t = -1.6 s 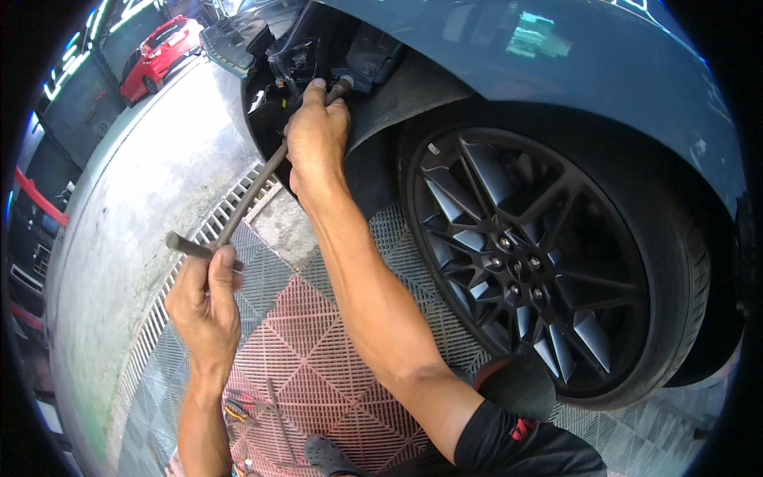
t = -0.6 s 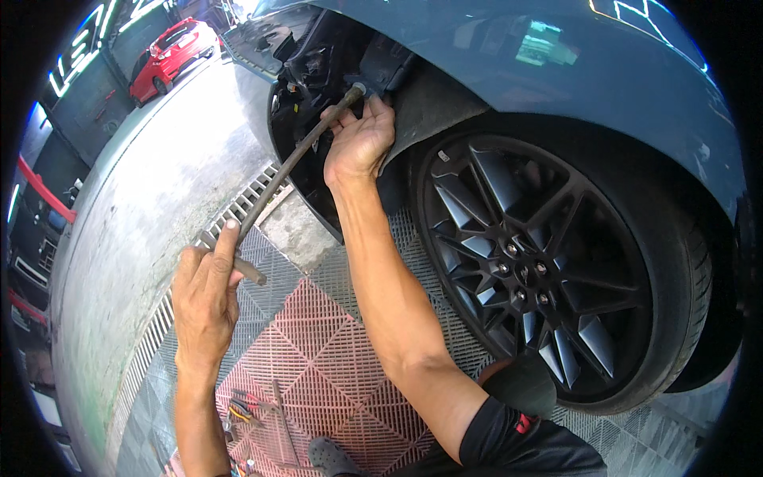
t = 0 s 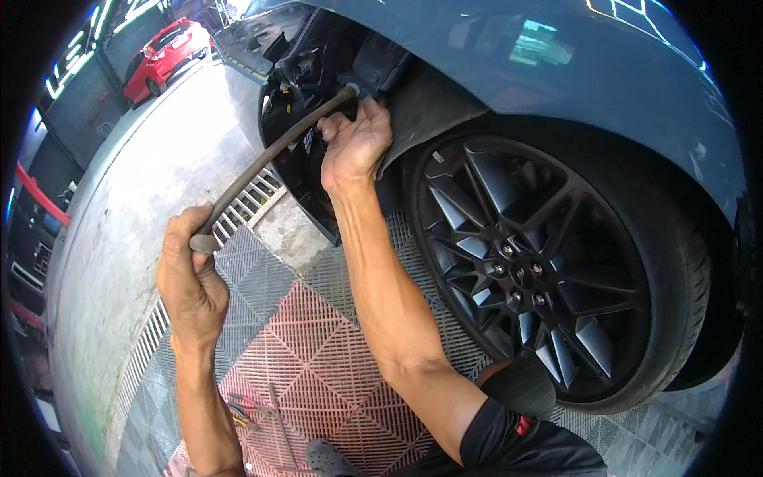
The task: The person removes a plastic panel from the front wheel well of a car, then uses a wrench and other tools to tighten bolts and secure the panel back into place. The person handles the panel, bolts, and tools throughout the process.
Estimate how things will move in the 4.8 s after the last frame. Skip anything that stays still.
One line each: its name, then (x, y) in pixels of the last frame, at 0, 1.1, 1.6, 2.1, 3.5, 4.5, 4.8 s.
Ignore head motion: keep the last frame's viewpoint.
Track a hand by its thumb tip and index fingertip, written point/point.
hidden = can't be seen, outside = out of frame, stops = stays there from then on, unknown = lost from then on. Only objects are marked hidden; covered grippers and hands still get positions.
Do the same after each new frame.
left hand: (200, 239)/(200, 208) (221, 284)/(196, 190) (204, 221)/(192, 182) (207, 218)/(234, 243) (352, 97)/(343, 94) (341, 88)/(346, 107) (348, 90)/(348, 110)
right hand: (372, 99)/(360, 82) (355, 95)/(352, 83) (362, 96)/(358, 81) (363, 99)/(355, 84) (413, 96)/(358, 89) (406, 100)/(354, 89) (390, 106)/(352, 89)

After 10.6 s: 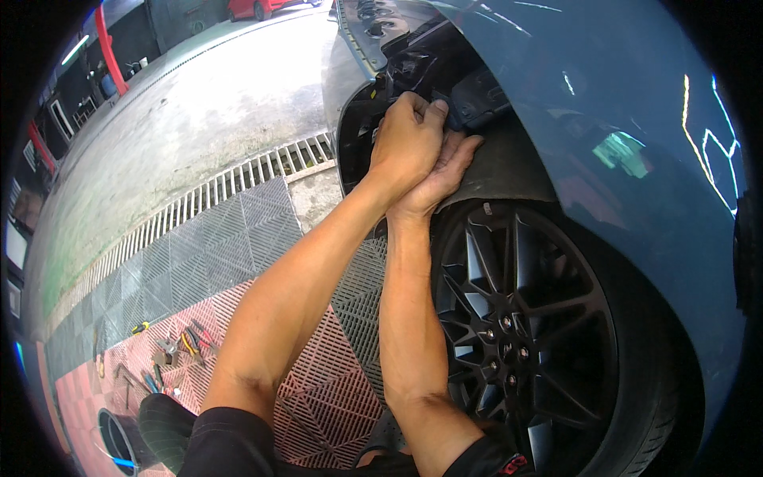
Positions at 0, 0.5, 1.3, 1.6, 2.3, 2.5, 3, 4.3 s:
right hand: (477, 140)/(445, 110) (472, 140)/(440, 109) (475, 142)/(444, 114) (475, 143)/(444, 112) (475, 143)/(444, 111) (474, 143)/(441, 117) (478, 145)/(442, 126) (475, 143)/(448, 104)

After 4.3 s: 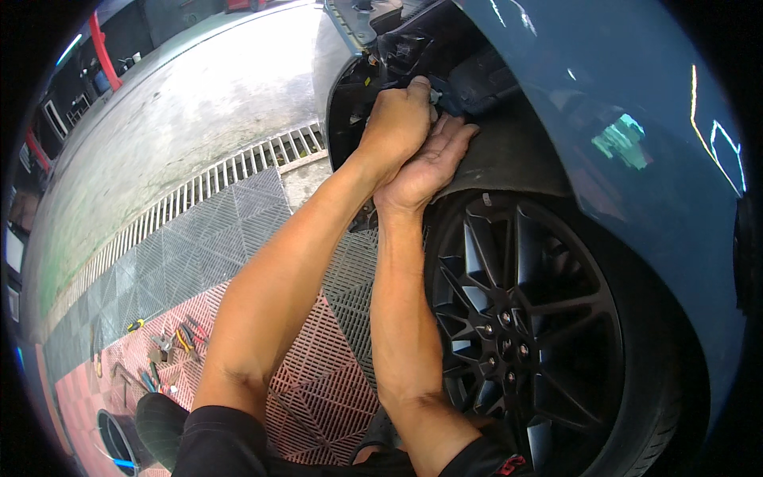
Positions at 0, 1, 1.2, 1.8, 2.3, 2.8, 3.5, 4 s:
silver bolt with washer: (434, 97) (429, 102) (434, 100) (435, 96) (369, 163) (292, 269) (259, 307) hidden
left hand: (427, 85)/(419, 105) (434, 101)/(421, 99) (433, 99)/(419, 100) (438, 97)/(419, 97) (360, 170)/(363, 153) (281, 271)/(291, 265) (251, 309)/(261, 310) (264, 314)/(273, 317)
right hand: (475, 131)/(446, 90) (467, 132)/(442, 93) (467, 129)/(443, 92) (471, 128)/(445, 91) (460, 125)/(449, 91) (472, 108)/(455, 72) (496, 119)/(495, 90) (442, 73)/(441, 73)

